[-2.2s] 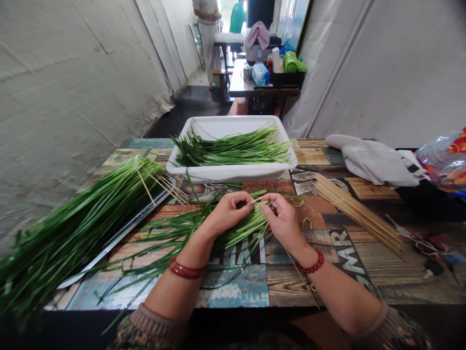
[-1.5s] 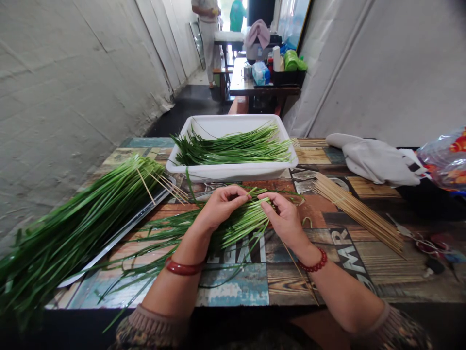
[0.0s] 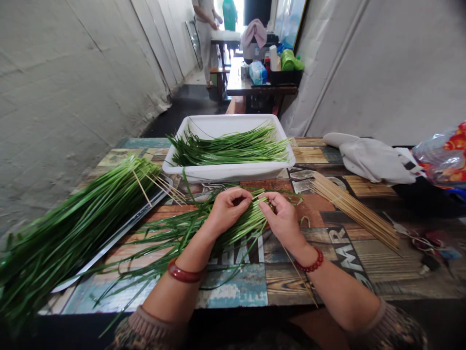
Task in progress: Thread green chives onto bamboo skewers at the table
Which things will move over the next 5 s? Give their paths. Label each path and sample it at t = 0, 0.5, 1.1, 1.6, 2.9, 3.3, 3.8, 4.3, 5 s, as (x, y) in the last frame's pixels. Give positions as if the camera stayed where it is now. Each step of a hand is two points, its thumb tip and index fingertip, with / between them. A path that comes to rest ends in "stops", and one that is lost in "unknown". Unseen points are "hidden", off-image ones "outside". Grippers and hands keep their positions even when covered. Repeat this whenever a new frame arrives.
bamboo skewer: (288, 255) (288, 256) (288, 254) (289, 254) (274, 217) (272, 215) (276, 219) (276, 218) (285, 226)
small bunch of green chives: (207, 230) (206, 232) (206, 231) (206, 231) (218, 246) (219, 245) (221, 247) (222, 247) (226, 248)
left hand: (251, 199)/(253, 203) (250, 200)/(254, 203) (251, 201)/(256, 204) (253, 203)/(255, 207) (267, 206)/(257, 208) (264, 189)/(258, 192) (256, 188)/(251, 188) (260, 200)/(249, 200) (276, 219)/(265, 204)
right hand: (261, 203)/(259, 200) (260, 202)/(259, 200) (261, 202)/(263, 187) (260, 203)/(260, 198) (269, 206)/(268, 219) (268, 205)/(268, 218) (269, 206)/(268, 219) (268, 207)/(267, 220) (266, 212)/(261, 209)

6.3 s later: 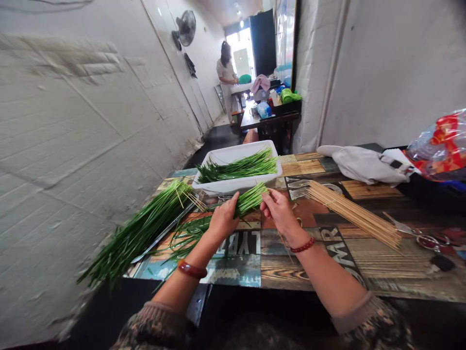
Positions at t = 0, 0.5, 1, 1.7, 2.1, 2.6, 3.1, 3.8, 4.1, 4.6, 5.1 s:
bamboo skewer: (279, 226) (275, 241) (272, 257) (271, 252) (271, 246) (266, 232) (268, 235) stops
small bunch of green chives: (222, 219) (217, 228) (214, 233) (219, 226) (220, 220) stops
left hand: (237, 215)/(239, 191) (232, 228)/(239, 207) (241, 241)/(240, 216) (249, 207)/(253, 206) (253, 196)/(252, 198) (247, 195)/(251, 198) stops
right hand: (262, 193)/(261, 195) (255, 204)/(258, 207) (255, 217)/(262, 222) (262, 204)/(262, 212) (264, 203)/(261, 209) (255, 200)/(253, 203) (254, 201)/(253, 203) (252, 202)/(250, 203) stops

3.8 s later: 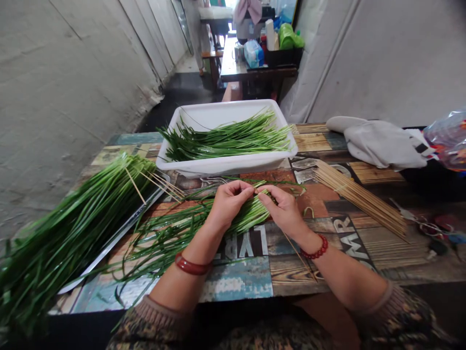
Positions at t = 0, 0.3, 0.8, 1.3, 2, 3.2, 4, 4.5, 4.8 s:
bamboo skewer: (291, 244) (290, 242) (291, 243) (290, 242) (291, 243) (290, 247) (290, 260) (288, 246) (289, 244)
left hand: (257, 190)/(254, 194) (256, 191)/(255, 191) (255, 189)/(254, 191) (254, 189)/(254, 190) (255, 191)/(255, 195) (250, 193)/(254, 196) (243, 196)/(247, 199) (246, 190)/(248, 189) (247, 190)/(250, 189)
right hand: (260, 195)/(256, 195) (261, 195)/(255, 193) (260, 196)/(253, 192) (260, 197)/(252, 192) (260, 197)/(253, 194) (261, 200)/(262, 198) (260, 206)/(261, 204) (260, 200)/(257, 197) (262, 198)/(257, 194)

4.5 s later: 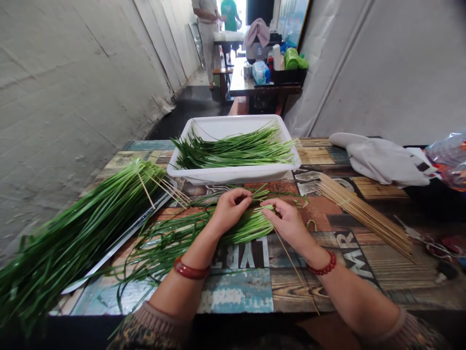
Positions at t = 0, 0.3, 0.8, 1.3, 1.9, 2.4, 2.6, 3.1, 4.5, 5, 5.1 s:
left hand: (251, 199)/(252, 198) (252, 199)/(254, 198) (252, 200)/(256, 204) (235, 190)/(239, 179) (255, 200)/(258, 201) (253, 200)/(254, 203) (253, 200)/(255, 203) (255, 201)/(257, 204) (253, 203)/(258, 201) (251, 196)/(252, 196) (252, 197)/(254, 195)
right hand: (263, 210)/(260, 207) (265, 208)/(261, 204) (265, 208)/(262, 198) (265, 208)/(260, 199) (264, 209)/(260, 199) (264, 210)/(260, 197) (264, 210)/(261, 195) (264, 210)/(261, 194) (265, 211)/(264, 207) stops

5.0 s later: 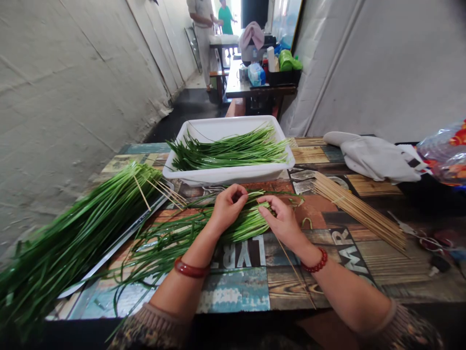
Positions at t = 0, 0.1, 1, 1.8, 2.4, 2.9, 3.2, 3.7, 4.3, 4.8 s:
left hand: (246, 196)/(248, 196) (247, 197)/(250, 195) (250, 200)/(253, 203) (250, 201)/(256, 201) (252, 203)/(257, 204) (253, 204)/(258, 206) (256, 208)/(256, 214) (245, 196)/(249, 196) (245, 191)/(246, 193) (250, 198)/(252, 195)

